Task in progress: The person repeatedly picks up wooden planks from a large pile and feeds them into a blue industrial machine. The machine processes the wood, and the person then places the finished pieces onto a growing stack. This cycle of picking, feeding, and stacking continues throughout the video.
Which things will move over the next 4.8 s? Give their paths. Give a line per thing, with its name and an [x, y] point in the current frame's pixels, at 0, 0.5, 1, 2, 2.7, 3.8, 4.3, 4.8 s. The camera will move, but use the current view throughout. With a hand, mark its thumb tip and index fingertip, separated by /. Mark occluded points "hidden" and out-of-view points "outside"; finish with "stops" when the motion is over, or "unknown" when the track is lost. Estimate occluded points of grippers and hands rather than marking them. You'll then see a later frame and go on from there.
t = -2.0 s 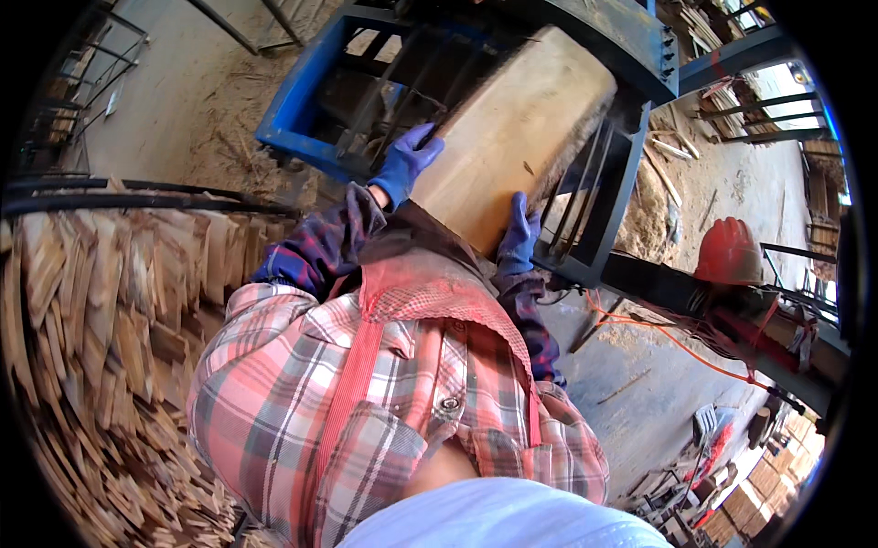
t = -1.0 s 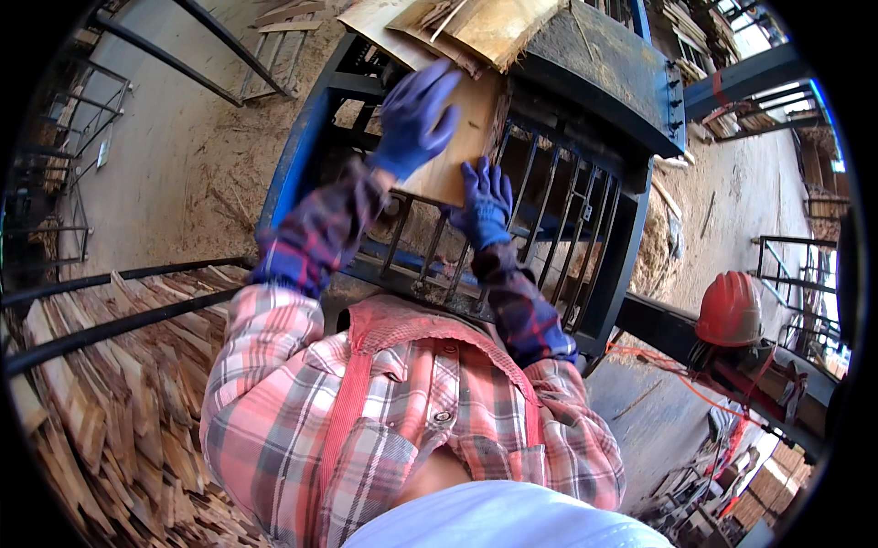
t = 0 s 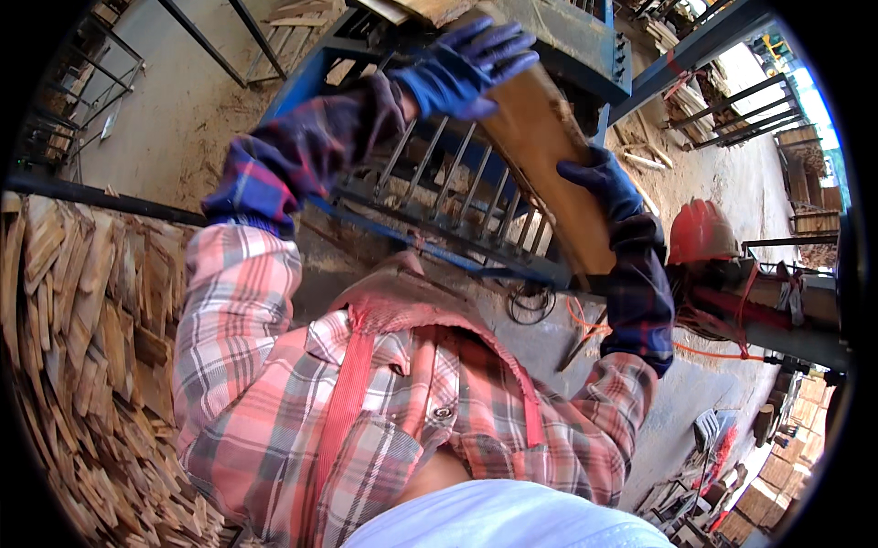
yellowish bark-edged plank: [546, 151] [408, 136] [408, 109] hidden hidden hidden hidden hidden
rough bark-edged plank: [436, 8] [436, 8] [436, 8] [487, 73] [494, 144] [523, 81] hidden hidden
reddish-edged wooden plank: [384, 8] [384, 8] [384, 8] [384, 8] hidden outside [533, 65] [480, 156]
left hand: [496, 95]/[536, 58] [361, 141]/[360, 134] [364, 124]/[362, 113] [465, 148]/[468, 116] [455, 158]/[440, 146] outside [504, 133]/[520, 117] [427, 173]/[427, 164]
right hand: [560, 169]/[559, 152] [408, 170]/[429, 118] [385, 184]/[404, 150] [496, 119]/[486, 118] [462, 232]/[499, 195] [513, 98]/[531, 95] [547, 129]/[547, 126] [484, 212]/[483, 212]

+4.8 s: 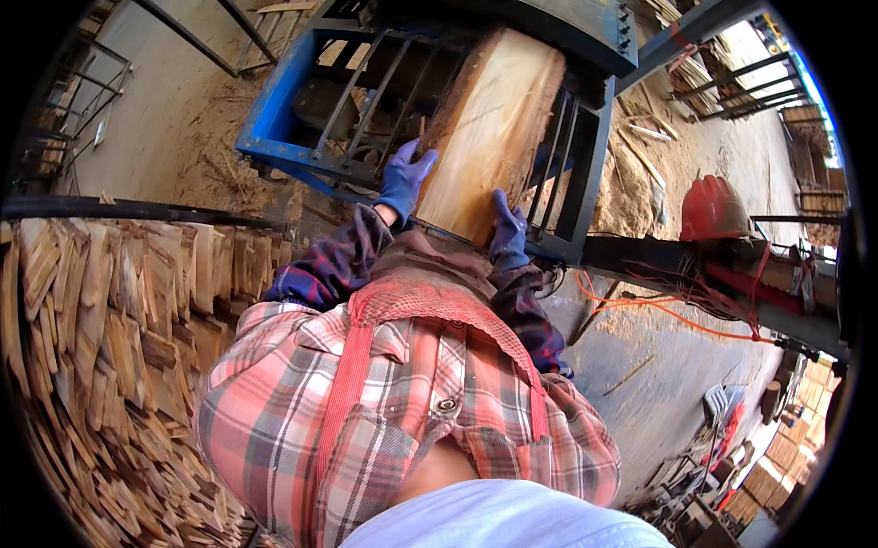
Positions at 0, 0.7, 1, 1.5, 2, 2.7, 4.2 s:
reddish-edged wooden plank: [490, 134] [468, 98] [475, 77] [492, 43] hidden hidden hidden
left hand: [434, 153]/[433, 144] [426, 130]/[416, 113] [451, 117]/[444, 99] [451, 75]/[450, 58] [275, 271]/[264, 262] [222, 495]/[215, 491] [168, 494]/[152, 484]
right hand: [495, 192]/[494, 191] [450, 197]/[479, 159] [460, 170]/[485, 130] [433, 122]/[443, 101] [298, 308]/[284, 301] [110, 512]/[90, 509] outside

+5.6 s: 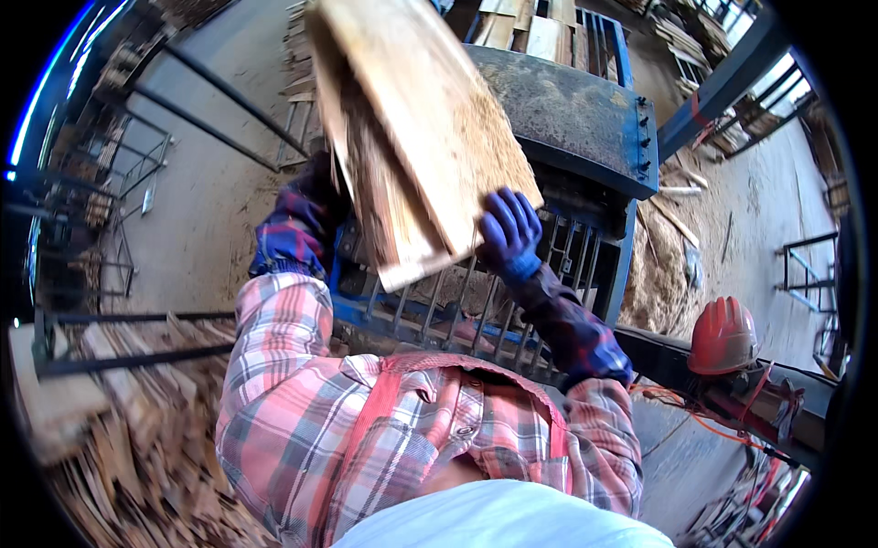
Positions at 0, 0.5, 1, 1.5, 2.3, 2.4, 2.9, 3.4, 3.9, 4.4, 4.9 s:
bundle of wooden planks: [418, 137] [412, 101] hidden hidden hidden hidden hidden hidden hidden hidden hidden
sawdust-covered wooden plank: hidden hidden [449, 129] [533, 126] [439, 179] [436, 170] [442, 159] [446, 112] hidden hidden hidden
tapered bark-edged plank: hidden hidden [346, 78] [346, 78] [346, 78] [346, 78] [346, 78] [316, 12] [374, 35] [471, 208] [437, 229]
left hand: [366, 63]/[386, 64] [385, 95]/[355, 78] [396, 182]/[398, 175] [490, 133]/[468, 108] [388, 195]/[389, 191] [384, 184]/[385, 184] [409, 199]/[389, 179] [312, 29]/[296, 22] [353, 66]/[344, 56] [419, 210]/[418, 207] [396, 215]/[392, 206]
right hand: [479, 225]/[482, 216] [434, 176]/[457, 146] [475, 197]/[478, 185] [558, 177]/[552, 169] [470, 227]/[472, 210] [449, 249]/[472, 210] [453, 249]/[469, 209] [424, 99]/[434, 90] [467, 82]/[459, 86] [525, 251]/[518, 255] [477, 273]/[508, 236]

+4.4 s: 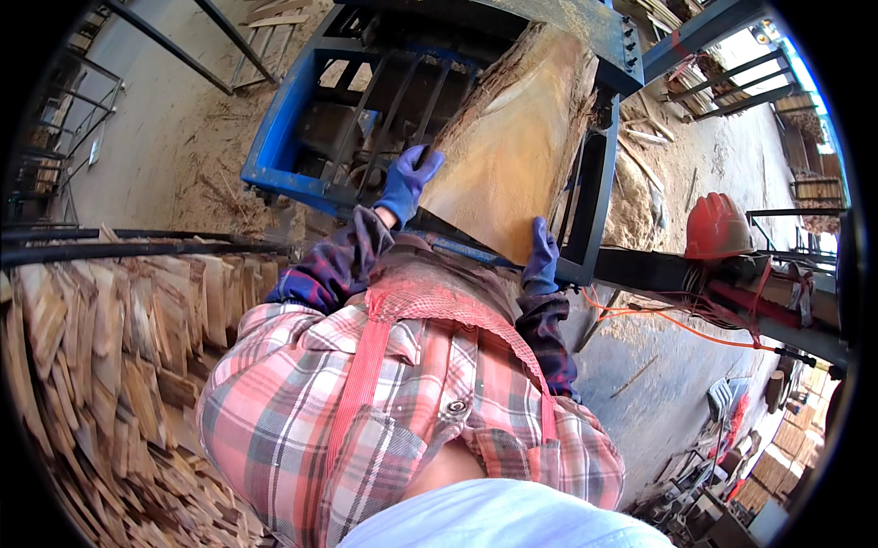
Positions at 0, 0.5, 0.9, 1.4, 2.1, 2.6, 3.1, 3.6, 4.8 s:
tapered bark-edged plank: [514, 144] [483, 151] [490, 111] [503, 71] hidden hidden hidden hidden hidden
wide pale wooden plank: outside outside outside outside [528, 42] [497, 122] [448, 109] [474, 122] [413, 100]
left hand: [440, 155]/[436, 154] [412, 157]/[407, 151] [454, 135]/[451, 124] outside [542, 122]/[542, 116] [433, 143]/[435, 146] [387, 123]/[386, 125] [420, 140]/[418, 140] [353, 131]/[352, 131]
right hand: [540, 218]/[530, 223] [489, 231]/[526, 198] [492, 207]/[518, 168] [520, 134]/[540, 117] [570, 109]/[551, 105] [520, 193]/[520, 197] [479, 158]/[471, 164] [506, 180]/[502, 184] [421, 195]/[449, 149]

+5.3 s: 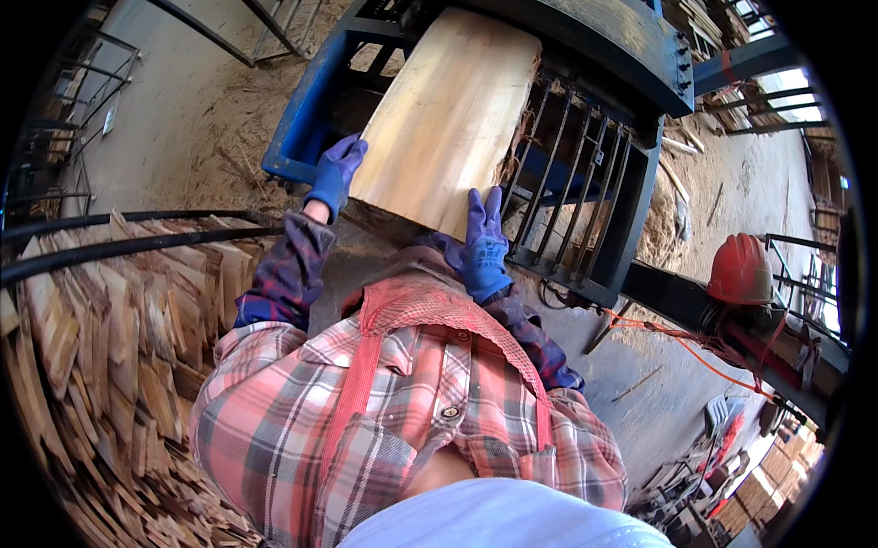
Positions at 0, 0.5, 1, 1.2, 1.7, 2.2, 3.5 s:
wide pale wooden plank: [446, 121] [469, 80] [482, 33] hidden hidden hidden hidden
narrow pale wooden plank: outside outside outside outside [546, 157] [501, 153] hidden
left hand: [365, 142]/[368, 136] [408, 91]/[399, 86] outside [496, 26]/outside [473, 177]/[467, 166] [429, 156]/[427, 144] [367, 231]/[367, 236]
right hand: [438, 239]/[478, 192] [468, 168]/[498, 129] [513, 82]/[524, 77] [584, 65]/[562, 54] [530, 210]/[525, 203] [467, 233]/[500, 195] [384, 291]/[381, 274]

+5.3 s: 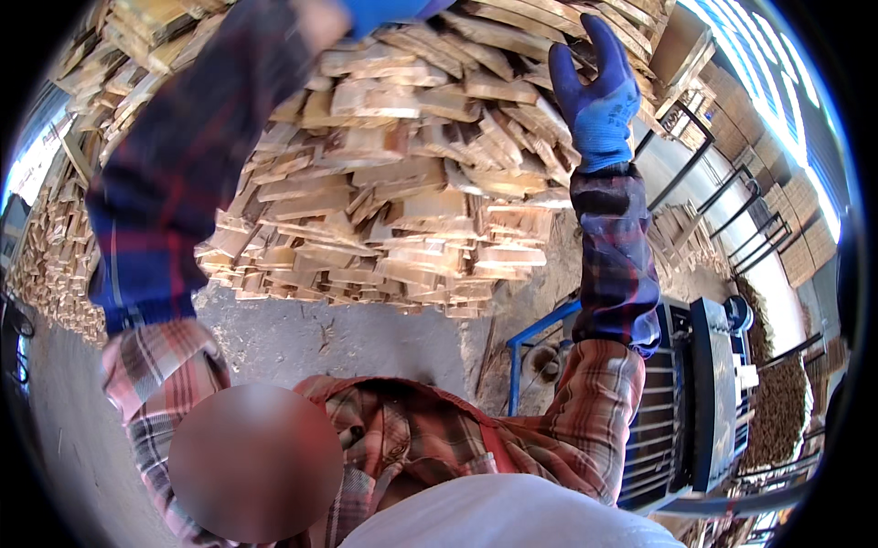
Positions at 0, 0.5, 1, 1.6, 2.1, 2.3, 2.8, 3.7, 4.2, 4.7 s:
bundle of wooden planks: hidden hidden hidden hidden hidden [514, 15] [552, 45] [435, 345] [545, 391] [671, 393]
right hand: [552, 44]/[585, 17] outside outside unknown

